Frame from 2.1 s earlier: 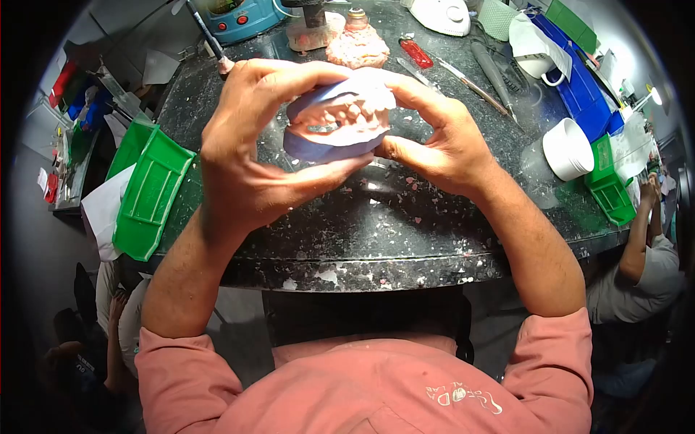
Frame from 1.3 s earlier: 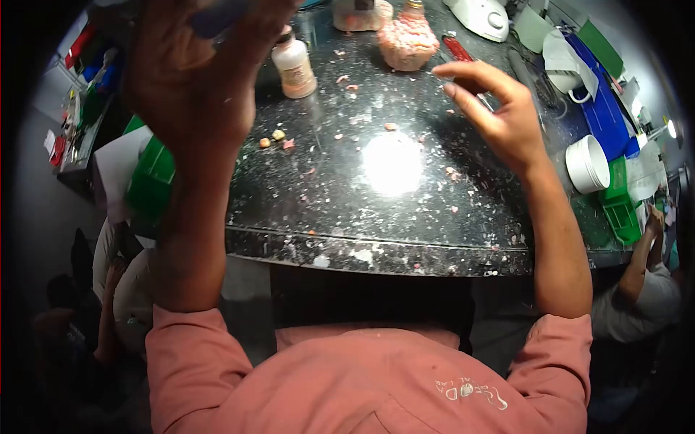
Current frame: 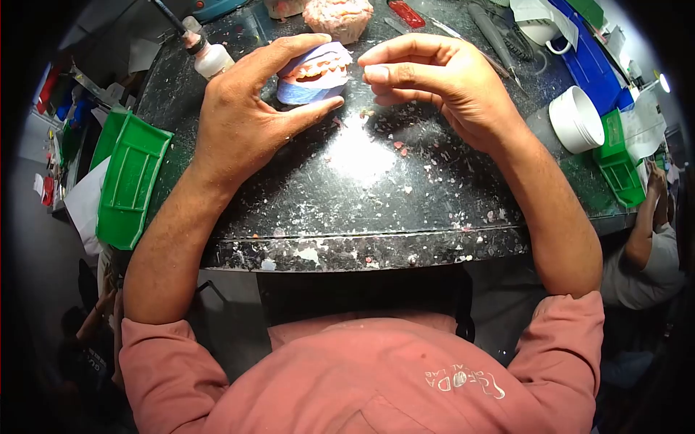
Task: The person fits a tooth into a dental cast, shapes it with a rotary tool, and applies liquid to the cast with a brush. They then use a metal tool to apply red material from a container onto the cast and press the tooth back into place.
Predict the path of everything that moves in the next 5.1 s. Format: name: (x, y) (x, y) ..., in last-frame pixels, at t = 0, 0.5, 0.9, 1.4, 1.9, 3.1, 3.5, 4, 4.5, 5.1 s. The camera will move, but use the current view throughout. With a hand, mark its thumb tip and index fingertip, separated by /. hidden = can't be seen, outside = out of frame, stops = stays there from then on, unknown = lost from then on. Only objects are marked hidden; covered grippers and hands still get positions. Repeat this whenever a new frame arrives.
upper dental cast with solid lavender base: (315, 60) (322, 105) (291, 56) (284, 67) (281, 78) (286, 68) stops
horseshoe-shaped lower dental cast with pink wax: (313, 89) (337, 129) (331, 121) (331, 121) (321, 125) (341, 122) (343, 122) (349, 119) (352, 109) (353, 105)
small artificial tooth: (363, 65) (377, 69) (360, 94) (321, 132) (329, 122) (335, 125) (337, 125) (337, 123) (331, 106) hidden
left hand: (327, 104)/(325, 41) (301, 137)/(338, 75) (289, 82)/(290, 23) (286, 82)/(283, 45) (286, 82)/(282, 50) (316, 153)/(315, 130) (318, 152)/(315, 128) (331, 128)/(333, 114) (316, 112)/(322, 96) (315, 111)/(318, 93)
right hand: (379, 69)/(364, 63) (386, 76)/(375, 59) (369, 102)/(361, 86) (335, 140)/(330, 123) (346, 134)/(340, 112) (344, 140)/(344, 109) (351, 134)/(351, 108) (350, 135)/(350, 107) (363, 113)/(359, 90) (361, 122)/(361, 97)

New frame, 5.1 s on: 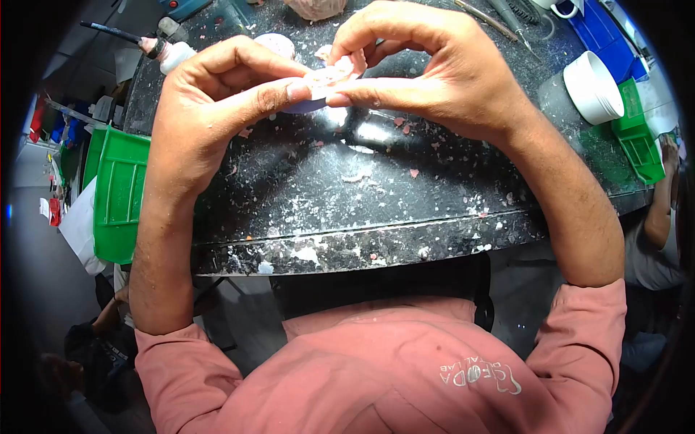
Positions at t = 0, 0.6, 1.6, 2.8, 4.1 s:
small artificial tooth: hidden hidden outside (305, 8) outside
gray corded rotary tool: (504, 13) (518, 19) (563, 72) (571, 92) (566, 91)
left hand: (292, 93)/(295, 72) outside outside (269, 2)/outside outside
right hand: (347, 99)/(345, 69) (483, 3)/(511, 5) (402, 20)/outside (377, 35)/outside (364, 47)/outside

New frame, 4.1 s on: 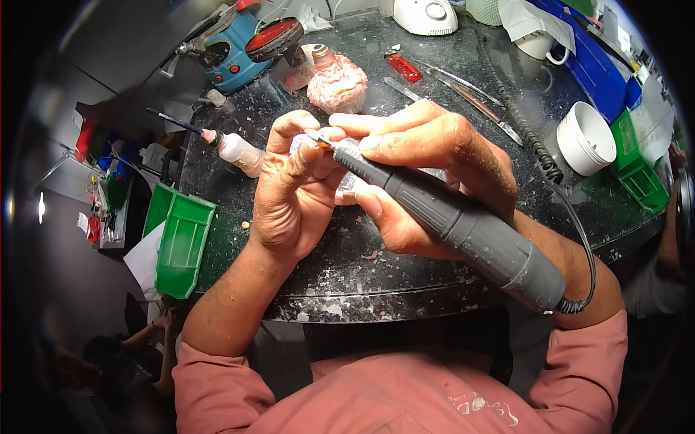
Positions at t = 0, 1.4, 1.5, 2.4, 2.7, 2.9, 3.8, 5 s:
small artificial tooth: (324, 142) (324, 147) (323, 147) (322, 147) (321, 152) (320, 152) (321, 146) (342, 143)
gray corded rotary tool: (462, 222) (460, 232) (461, 232) (468, 227) (466, 226) (465, 227) (459, 229) (462, 192)
left hand: (297, 149)/(301, 119) (298, 150)/(294, 145) (296, 151)/(293, 147) (307, 153)/(291, 143) (304, 156)/(288, 146) (303, 156)/(287, 145) (297, 145)/(291, 144) (316, 155)/(313, 131)
right hand: (360, 190)/(371, 155) (356, 196)/(374, 158) (354, 195)/(375, 156) (361, 197)/(382, 157) (359, 199)/(381, 160) (355, 201)/(377, 156) (357, 200)/(374, 159) (364, 161)/(371, 105)

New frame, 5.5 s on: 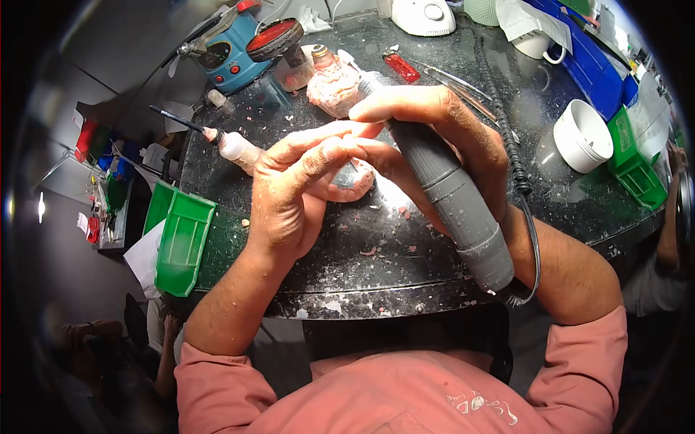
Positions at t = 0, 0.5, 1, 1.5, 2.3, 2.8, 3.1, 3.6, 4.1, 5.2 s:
small artificial tooth: (346, 138) (344, 140) (341, 141) (343, 139) (322, 127) (324, 134) (324, 137) stops
gray corded rotary tool: (447, 190) (448, 192) (451, 193) (449, 195) (456, 208) (453, 215) stops
left hand: (327, 149)/(338, 124) (323, 156)/(332, 126) (334, 165)/(325, 126) (326, 149)/(332, 124) (294, 140)/(308, 123) (298, 145)/(308, 128) (297, 146)/(308, 131) (299, 147)/(306, 129) (297, 143)/(305, 128) (300, 149)/(308, 130)
right hand: (370, 153)/(378, 110) (368, 155)/(373, 119) (368, 154)/(374, 120) (365, 157)/(375, 123) (366, 168)/(366, 128) (368, 171)/(365, 137) (365, 175)/(364, 139) (363, 174)/(363, 141) stops

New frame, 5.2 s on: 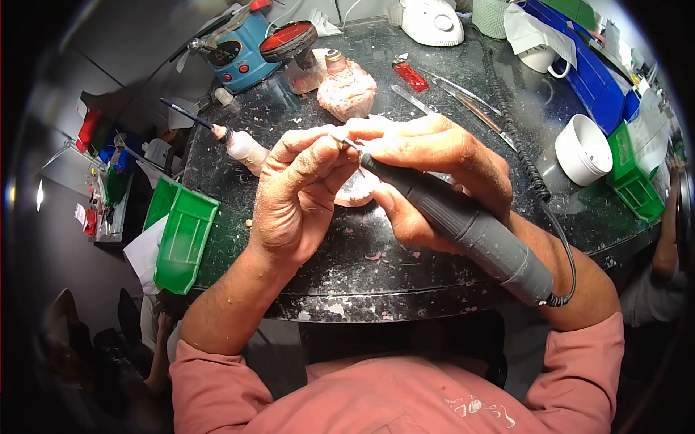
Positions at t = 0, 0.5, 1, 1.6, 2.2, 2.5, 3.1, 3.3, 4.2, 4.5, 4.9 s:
horseshoe-shaped lower dental cast with pink wax: (355, 197) (355, 197) (355, 197) (355, 197) (355, 197) (342, 206) (345, 197) (347, 195) (354, 195) (351, 183) (320, 189)
small artificial tooth: (340, 143) (338, 145) (348, 137) (365, 143) (355, 166) (351, 176) (344, 192) (345, 193) (349, 191) (339, 179) (313, 167)
gray corded rotary tool: (464, 222) (463, 225) (485, 187) (462, 198) (450, 184) (430, 207) (426, 215) (429, 215) (422, 211) (441, 183) (422, 230)
left hand: (314, 151)/(324, 133) (317, 149)/(326, 127) (324, 156)/(331, 128) (349, 154)/(339, 106) (319, 139)/(321, 136) (330, 213)/(329, 192) (338, 212)/(337, 190) (338, 212)/(338, 189) (330, 202)/(330, 181) (321, 188)/(324, 163) (303, 170)/(312, 129)
right hand: (377, 183)/(383, 151) (375, 188)/(379, 154) (391, 157)/(413, 98) (390, 154)/(384, 122) (376, 166)/(363, 132) (369, 200)/(347, 170) (364, 203)/(348, 175) (366, 202)/(350, 172) (376, 198)/(352, 164) (377, 174)/(362, 137) (369, 199)/(359, 186)

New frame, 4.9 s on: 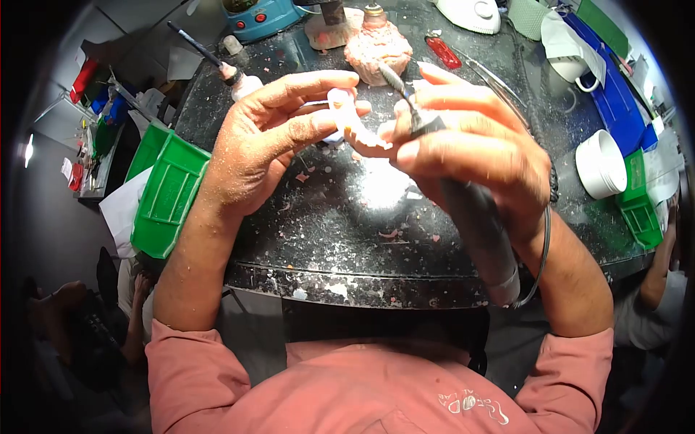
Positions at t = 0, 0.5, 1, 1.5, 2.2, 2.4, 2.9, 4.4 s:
horseshoe-shaped lower dental cast with pink wax: (367, 141) (368, 142) (369, 140) (364, 143) (363, 148) (361, 153) (367, 168) (370, 132)
small artificial tooth: (342, 120) (343, 124) (342, 123) (333, 120) (332, 113) (338, 132) (335, 140) (347, 124)
gray corded rotary tool: (474, 212) (477, 212) (482, 199) (476, 201) (463, 241) (462, 246) (484, 251) (485, 178)
left hand: (332, 121)/(345, 79) (332, 120)/(353, 84) (327, 118)/(348, 77) (318, 114)/(341, 72) (293, 100)/(352, 70) (322, 111)/(348, 86) (316, 131)/(356, 81) (318, 110)/(346, 106)
right hand: (410, 167)/(414, 148) (404, 171)/(422, 163) (403, 166)/(436, 130) (404, 165)/(436, 146) (409, 204)/(408, 202) (404, 216)/(401, 210) (401, 221)/(422, 190) (407, 141)/(434, 91)

